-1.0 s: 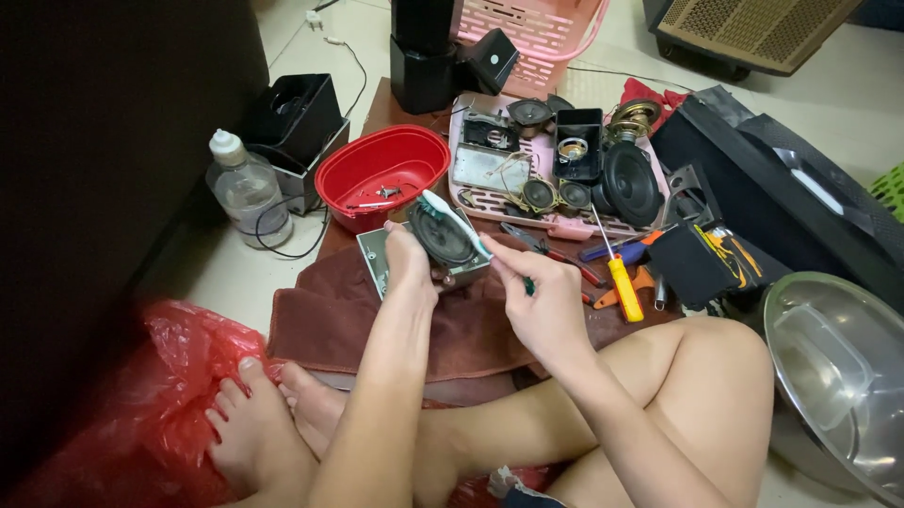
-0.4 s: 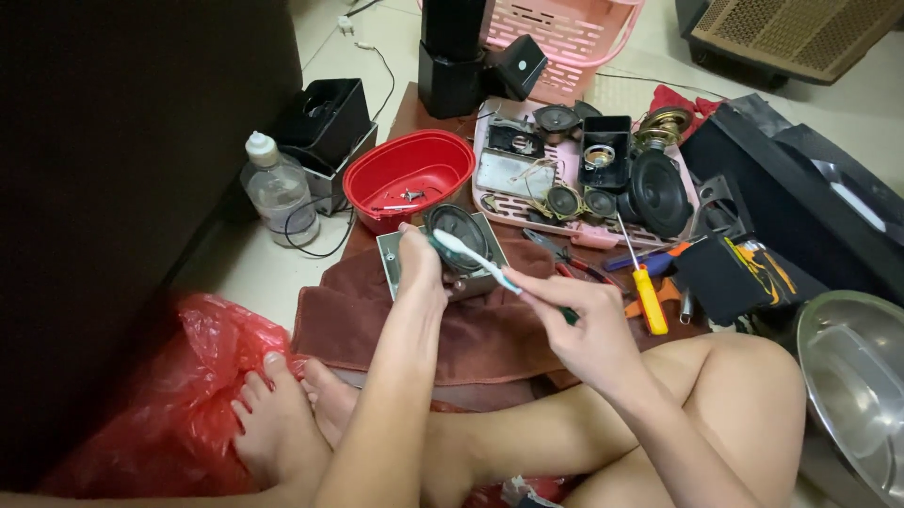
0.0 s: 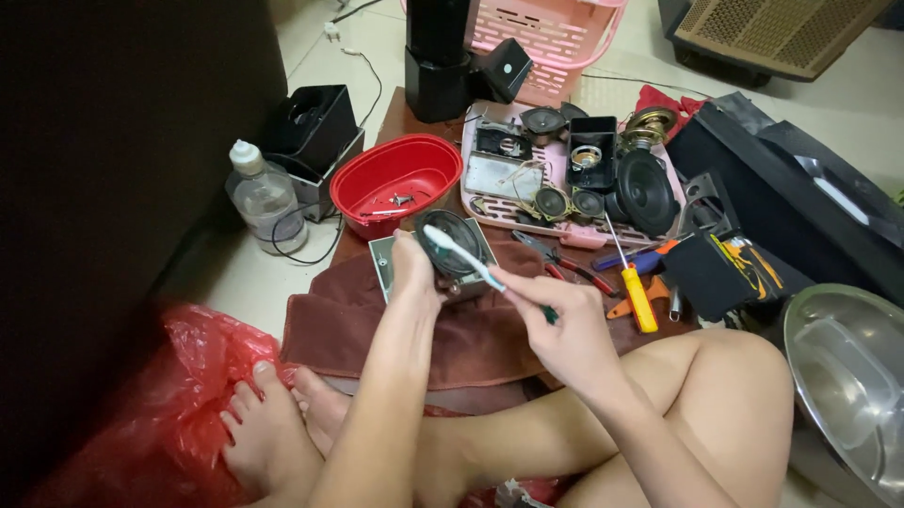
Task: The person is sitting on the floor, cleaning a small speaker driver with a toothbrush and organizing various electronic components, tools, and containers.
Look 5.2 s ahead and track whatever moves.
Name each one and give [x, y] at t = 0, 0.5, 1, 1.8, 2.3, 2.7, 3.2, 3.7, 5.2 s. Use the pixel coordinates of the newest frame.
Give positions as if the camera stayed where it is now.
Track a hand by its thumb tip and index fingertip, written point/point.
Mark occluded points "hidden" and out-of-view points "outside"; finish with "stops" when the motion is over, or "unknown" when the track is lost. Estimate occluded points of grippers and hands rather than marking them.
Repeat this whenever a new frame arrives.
white and green toothbrush: [486, 272] [484, 279] [494, 271] [494, 260] [491, 279] [505, 280] [502, 283] [501, 283] [513, 291]
right hand: [513, 295]/[490, 274] [512, 304]/[490, 281] [521, 293]/[501, 274] [524, 279]/[499, 259] [521, 303]/[495, 283] [539, 308]/[510, 288] [524, 308]/[505, 285] [521, 309]/[506, 287] [546, 310]/[517, 295]

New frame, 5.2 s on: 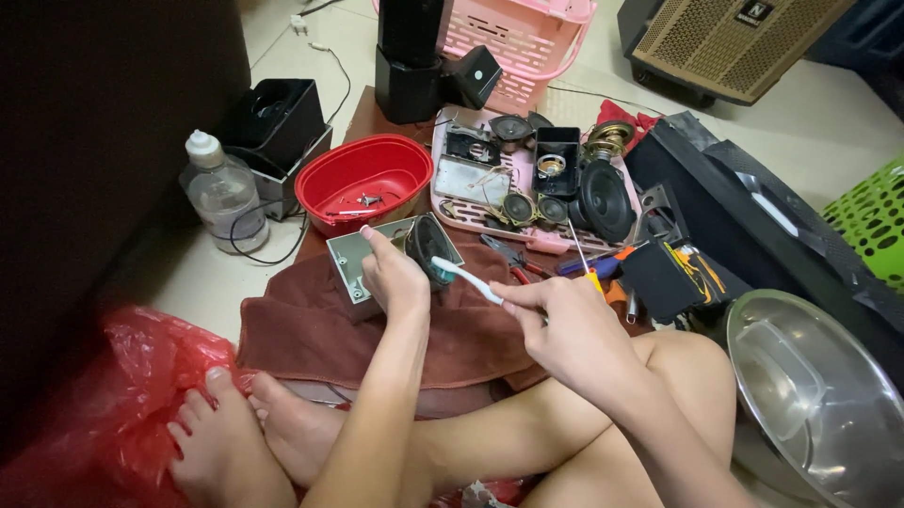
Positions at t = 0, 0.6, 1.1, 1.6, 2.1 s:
small black speaker driver: [429, 250] [419, 239] [402, 231] [412, 235] [417, 235]
white and green toothbrush: [487, 291] [478, 274] [467, 254] [441, 252] [476, 257]
left hand: [365, 229]/[407, 244] [359, 218]/[391, 237] [349, 227]/[393, 231] [363, 224]/[399, 236] [360, 224]/[402, 234]
right hand: [519, 309]/[491, 295] [507, 299]/[483, 277] [500, 279]/[469, 258] [466, 273]/[441, 254] [508, 278]/[479, 257]

